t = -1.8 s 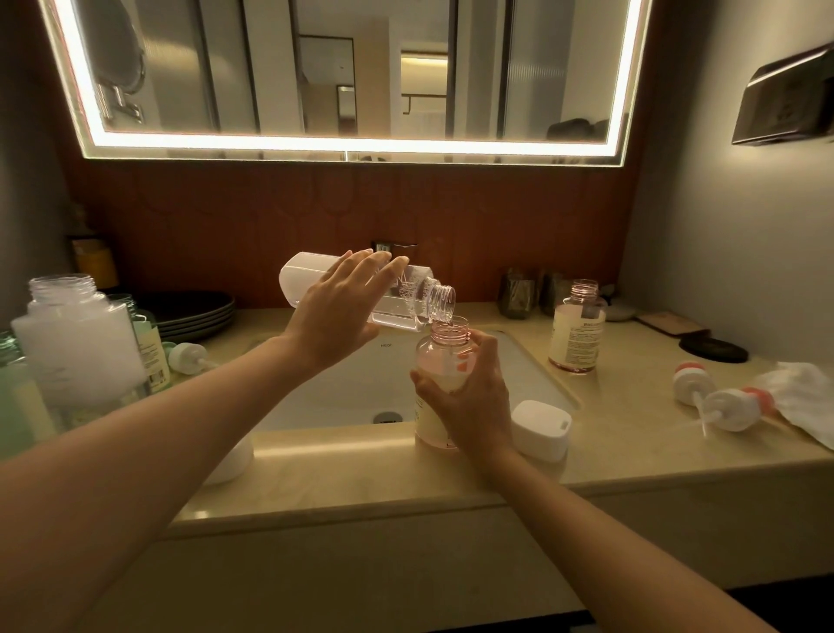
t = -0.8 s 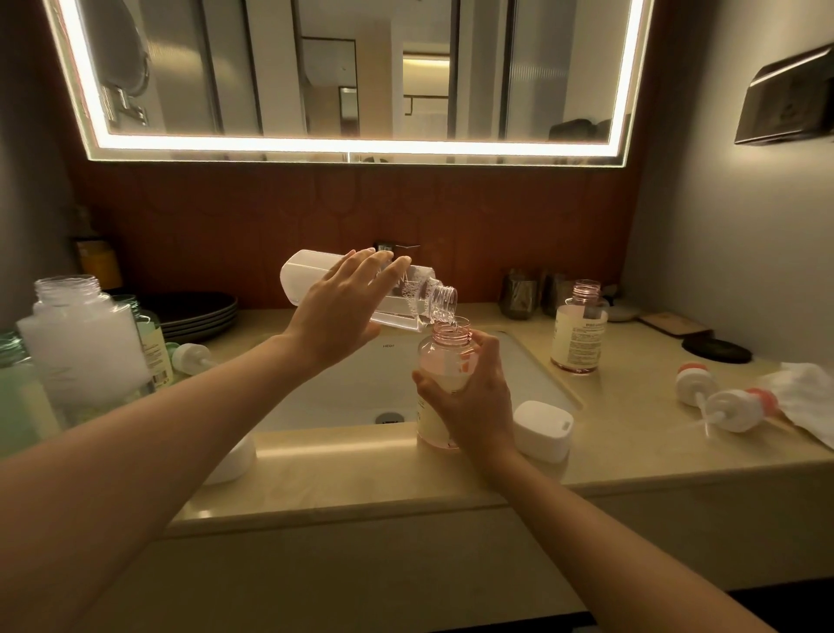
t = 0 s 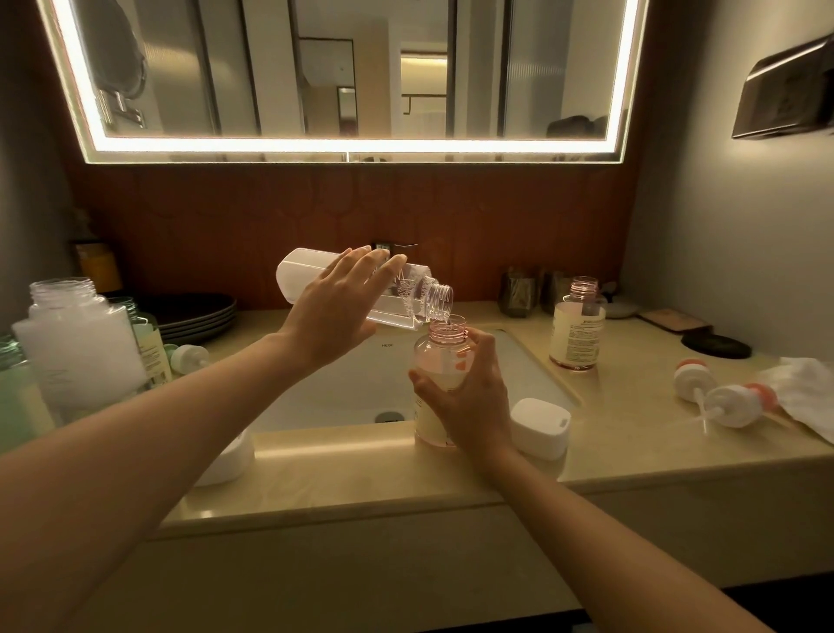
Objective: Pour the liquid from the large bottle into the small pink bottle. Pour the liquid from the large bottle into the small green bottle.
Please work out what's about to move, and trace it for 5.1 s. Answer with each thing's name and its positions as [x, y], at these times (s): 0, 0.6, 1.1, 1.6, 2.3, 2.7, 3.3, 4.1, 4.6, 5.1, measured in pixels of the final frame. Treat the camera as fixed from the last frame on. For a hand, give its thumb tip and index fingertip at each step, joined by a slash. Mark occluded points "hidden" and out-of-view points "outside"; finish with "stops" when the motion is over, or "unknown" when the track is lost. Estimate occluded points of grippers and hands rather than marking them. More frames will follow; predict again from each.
large clear bottle with frosted base: [362, 287] [362, 284] [362, 283] [362, 280] [363, 275] [363, 267] [370, 254] [365, 261] [509, 276] [593, 325]
small pink bottle: [444, 386] [444, 386] [444, 386] [444, 386] [444, 385] [445, 385] [445, 387] [450, 371] [611, 319] [670, 353]
left hand: [368, 328]/[391, 263] [366, 325]/[391, 261] [367, 324]/[391, 260] [369, 323]/[394, 259] [359, 315]/[394, 257] [356, 299]/[398, 251] [361, 289]/[413, 247] [367, 299]/[399, 238] [546, 281]/[499, 227] [626, 320]/[579, 284]
right hand: [409, 371]/[460, 330] [409, 370]/[460, 329] [408, 370]/[459, 328] [407, 371]/[459, 328] [409, 371]/[460, 329] [408, 371]/[459, 330] [407, 373]/[460, 330] [415, 350]/[466, 311] [582, 292]/[637, 259] [645, 329]/[688, 304]

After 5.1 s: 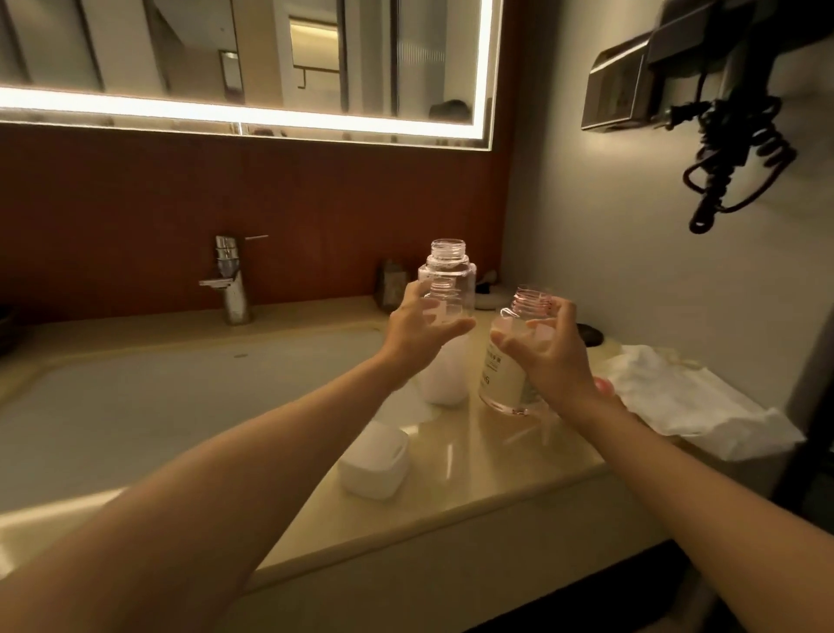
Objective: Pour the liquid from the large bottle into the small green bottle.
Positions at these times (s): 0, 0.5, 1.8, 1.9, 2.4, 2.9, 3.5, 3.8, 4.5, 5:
large clear bottle with frosted base: [446, 326] [469, 325] hidden hidden hidden hidden hidden hidden hidden hidden
left hand: [475, 320]/[433, 281] [500, 307]/[455, 275] outside outside outside outside outside outside outside outside
right hand: [493, 330]/[536, 300] [512, 317]/[550, 284] outside outside outside outside outside outside outside outside

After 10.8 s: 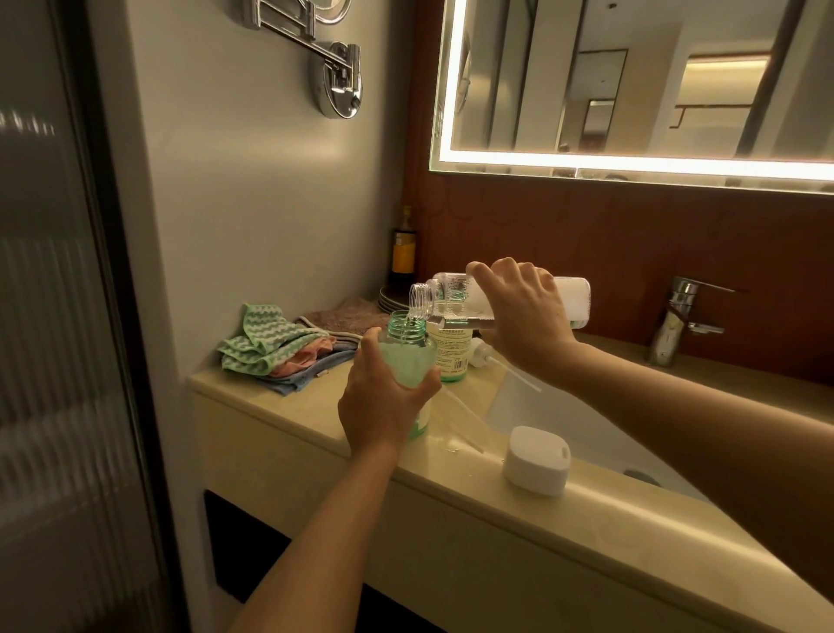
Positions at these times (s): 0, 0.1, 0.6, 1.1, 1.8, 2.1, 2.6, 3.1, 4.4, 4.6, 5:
large clear bottle with frosted white body: [500, 301] [500, 303] [523, 321] [536, 340] [568, 347] [560, 335] [558, 322] [561, 316] stops
small green bottle: [405, 376] [405, 375] [362, 354] [353, 345] stops
small green bottle: [450, 338] [450, 338] [450, 338] [450, 338] [461, 356] [460, 373] stops
left hand: [438, 362]/[377, 325] [438, 362]/[376, 325] [393, 341]/[337, 307] [453, 333]/[415, 296] [489, 347]/[447, 312] [488, 366]/[441, 321] [486, 367]/[438, 324] stops
right hand: [481, 317]/[472, 266] [481, 318]/[473, 266] [496, 343]/[518, 290] [508, 356]/[532, 308] [541, 362]/[563, 311] [535, 351]/[546, 295] [534, 339]/[534, 282] [538, 329]/[532, 275] [546, 319]/[531, 269] stops

